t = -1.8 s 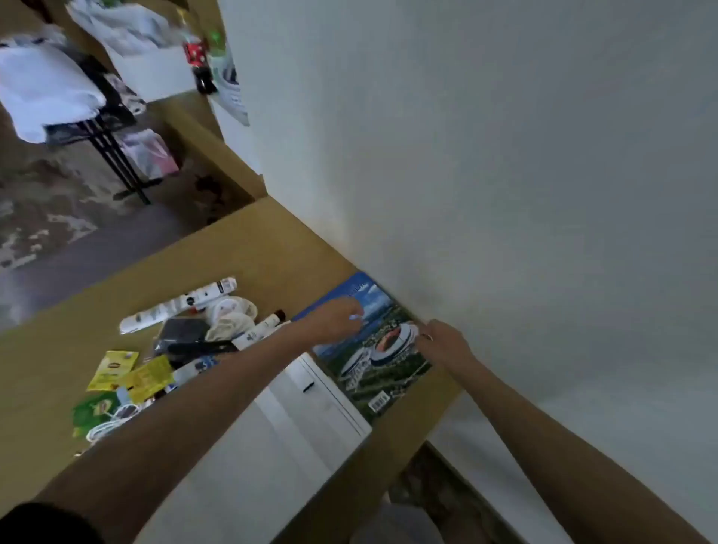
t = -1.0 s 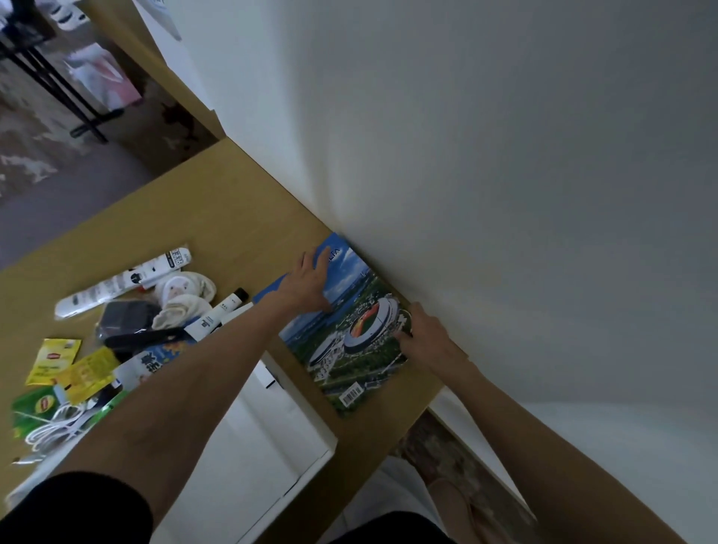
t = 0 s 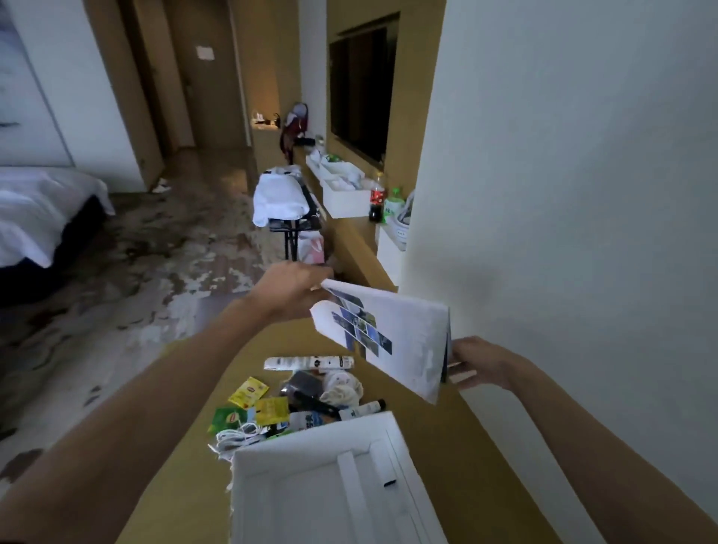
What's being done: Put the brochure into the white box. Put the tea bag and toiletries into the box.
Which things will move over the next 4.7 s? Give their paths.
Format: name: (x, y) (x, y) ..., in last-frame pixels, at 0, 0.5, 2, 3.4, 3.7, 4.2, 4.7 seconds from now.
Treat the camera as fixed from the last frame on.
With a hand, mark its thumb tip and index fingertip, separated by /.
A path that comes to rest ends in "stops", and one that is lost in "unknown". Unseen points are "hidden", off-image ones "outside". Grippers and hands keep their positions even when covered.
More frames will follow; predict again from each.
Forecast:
brochure with photo covers: (385, 337) (286, 346) (332, 515) (329, 532) stops
left hand: (330, 294)/(325, 284) (240, 318)/(220, 319) (267, 466)/(272, 442) (292, 476)/(298, 463) (258, 419)/(267, 413) (280, 446)/(280, 431) (283, 432)/(281, 419)
right hand: (436, 347)/(434, 360) (349, 307)/(347, 307) (383, 443)/(364, 419) (348, 438)/(342, 432) (345, 391)/(339, 396) (369, 414)/(360, 405) (368, 415)/(362, 409)

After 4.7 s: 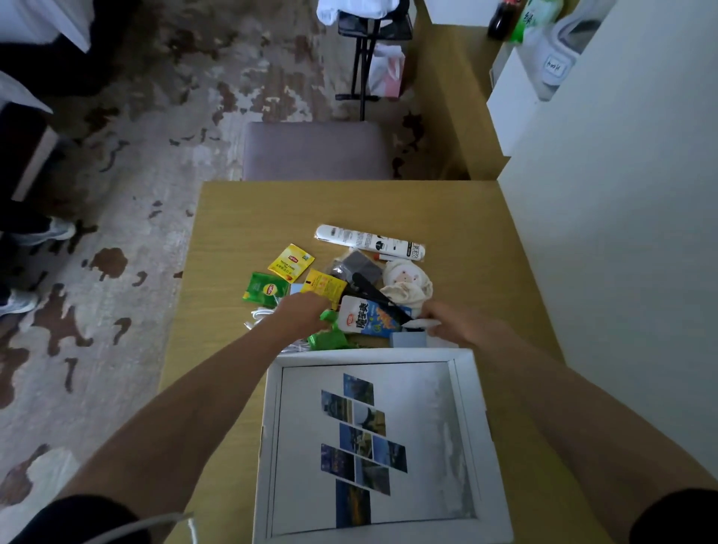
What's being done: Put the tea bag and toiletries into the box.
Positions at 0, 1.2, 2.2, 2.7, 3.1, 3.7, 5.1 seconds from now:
green tea bag: (329, 334) (318, 491) (320, 485) (320, 485) (320, 485) (320, 485) hidden
white tube with black cap: (422, 324) (435, 499) (423, 469) stops
green tea bag: (266, 289) (266, 289) (266, 289) (270, 288) (260, 297) (233, 277) (284, 494)
yellow Lipton tea bag: (291, 262) (291, 262) (291, 262) (285, 259) (291, 255) (263, 277) (311, 493)
left hand: (330, 323)/(329, 305) (310, 465)/(321, 450) (240, 332)/(251, 317) (263, 286)/(256, 270) (254, 290)/(246, 282) (223, 283)/(229, 282) (258, 437)/(260, 438)
right hand: (432, 328)/(426, 317) (431, 485)/(412, 472) (319, 309)/(315, 306) (275, 271)/(296, 246) (286, 259)/(297, 239) (265, 277)/(264, 248) (305, 490)/(311, 473)

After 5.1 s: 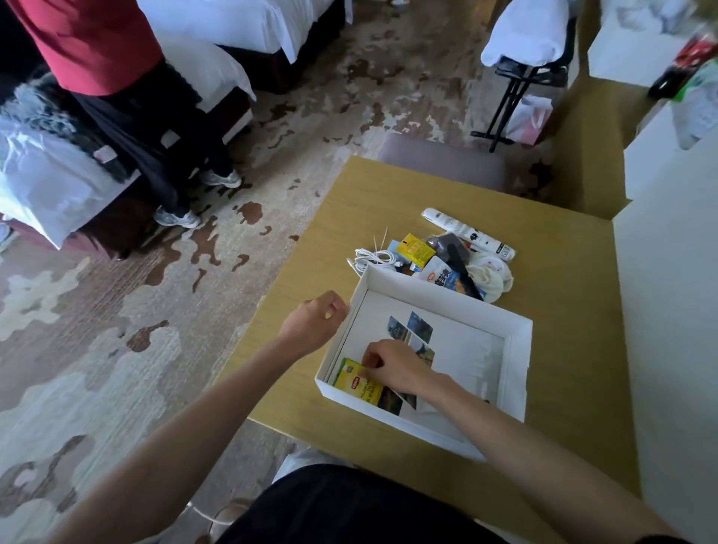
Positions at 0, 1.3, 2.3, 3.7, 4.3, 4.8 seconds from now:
yellow sachet with small print: (415, 250) (415, 247) (454, 232) (353, 379) stops
small light blue box: (394, 248) (394, 248) (409, 251) (371, 271) (395, 311) (393, 309)
left hand: (345, 306)/(345, 312) (379, 248)/(385, 241) (411, 256)/(414, 239) (381, 275)/(374, 262) (397, 321)/(402, 291) (373, 305)/(390, 285)
right hand: (358, 372)/(364, 367) (421, 246)/(424, 240) (438, 231)/(449, 226) (351, 378)/(361, 363) (404, 315)/(411, 311) (400, 308)/(403, 318)

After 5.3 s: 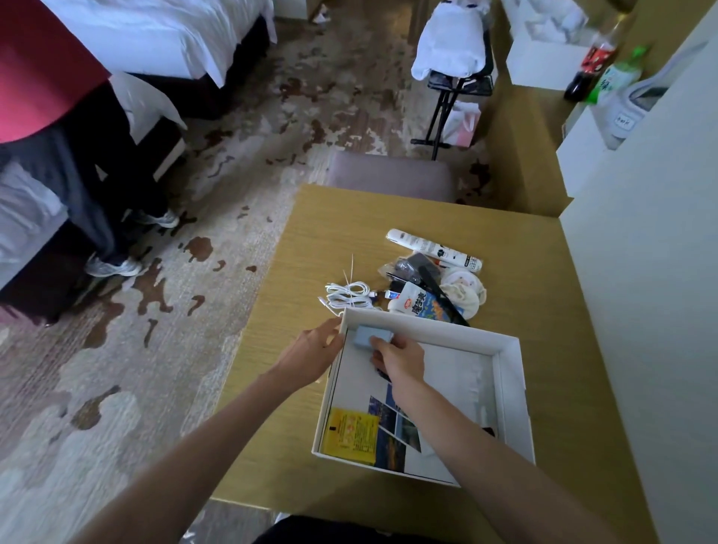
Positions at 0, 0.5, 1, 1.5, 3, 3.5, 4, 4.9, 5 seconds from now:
small light blue box: hidden hidden hidden hidden (465, 321) (398, 278) (345, 303) (410, 358) (407, 357)
blue and white snack packet: (418, 303) (418, 303) (418, 303) (410, 300) (546, 306) (440, 319) (390, 406) (387, 401) (387, 401)
left hand: (342, 334)/(345, 319) (340, 332)/(344, 317) (350, 287)/(361, 285) (385, 284)/(389, 285) (466, 328)/(459, 316) (405, 290)/(395, 272) (347, 318)/(342, 289) (361, 333)/(372, 306) (348, 327)/(358, 300)
right hand: (373, 340)/(386, 347) (380, 332)/(385, 334) (427, 287)/(426, 283) (417, 310)/(418, 282) (563, 298)/(564, 305) (441, 297)/(439, 299) (364, 386)/(356, 370) (418, 349)/(415, 354) (415, 346)/(414, 351)

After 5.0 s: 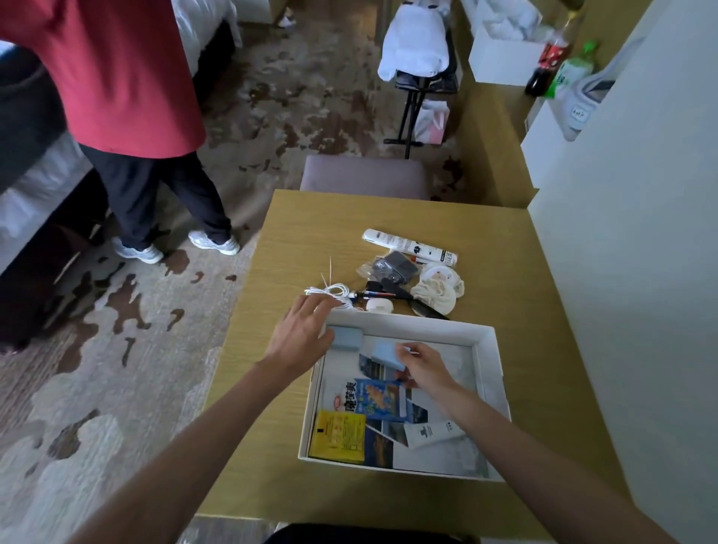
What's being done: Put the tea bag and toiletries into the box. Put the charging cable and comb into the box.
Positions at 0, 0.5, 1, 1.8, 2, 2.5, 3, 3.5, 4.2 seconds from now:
small light blue box: (388, 354) (380, 343) stops
white charger plug: hidden hidden hidden hidden (466, 326) (468, 333) (463, 278) (432, 333) (413, 344)
white oval earbud case: (379, 306) (379, 306) (379, 306) (379, 306) (379, 306) (387, 306) (386, 305) (379, 291) (362, 361)
left hand: (328, 329)/(336, 302) (325, 328)/(333, 304) (326, 330)/(334, 305) (343, 281)/(347, 281) (380, 288)/(386, 280) (384, 309)/(387, 292) (386, 312)/(384, 293) (389, 308)/(383, 275) (370, 381)/(364, 344)
right hand: (396, 343)/(395, 348) (383, 339)/(387, 341) (383, 337)/(394, 342) (411, 283)/(411, 283) (444, 301)/(445, 294) (446, 328)/(459, 325) (461, 267)/(456, 271) (428, 320)/(427, 322) (395, 345)/(410, 339)

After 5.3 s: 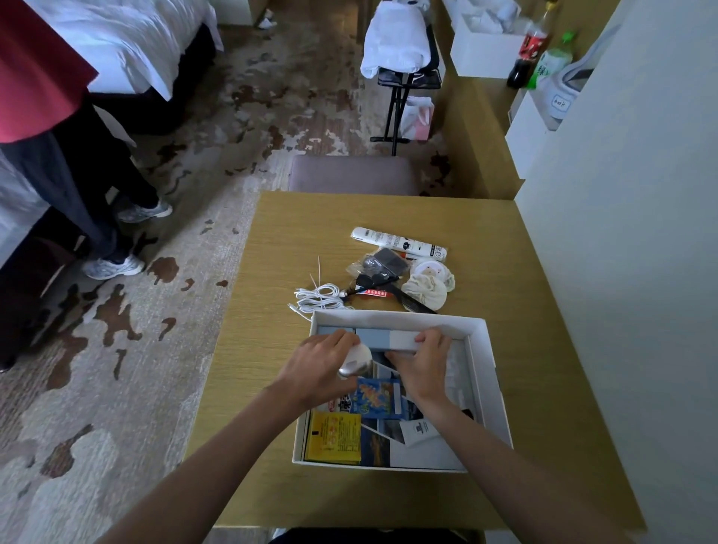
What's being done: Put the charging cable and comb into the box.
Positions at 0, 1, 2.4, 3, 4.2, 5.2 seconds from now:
coiled white charging cable: (319, 293) (319, 293) (320, 254) (354, 256) (343, 390) (352, 401)
coiled white charging cable: (316, 303) (316, 303) (316, 303) (315, 294) (292, 328) (381, 366)
left hand: (362, 376)/(359, 341) (342, 343)/(344, 335) (301, 286)/(306, 288) (304, 300)/(306, 291) (285, 324)/(302, 329) (367, 361)/(372, 363)
right hand: (385, 355)/(416, 340) (387, 326)/(391, 319) (336, 258)/(334, 253) (368, 274)/(372, 263) (364, 398)/(357, 394) (383, 353)/(376, 347)

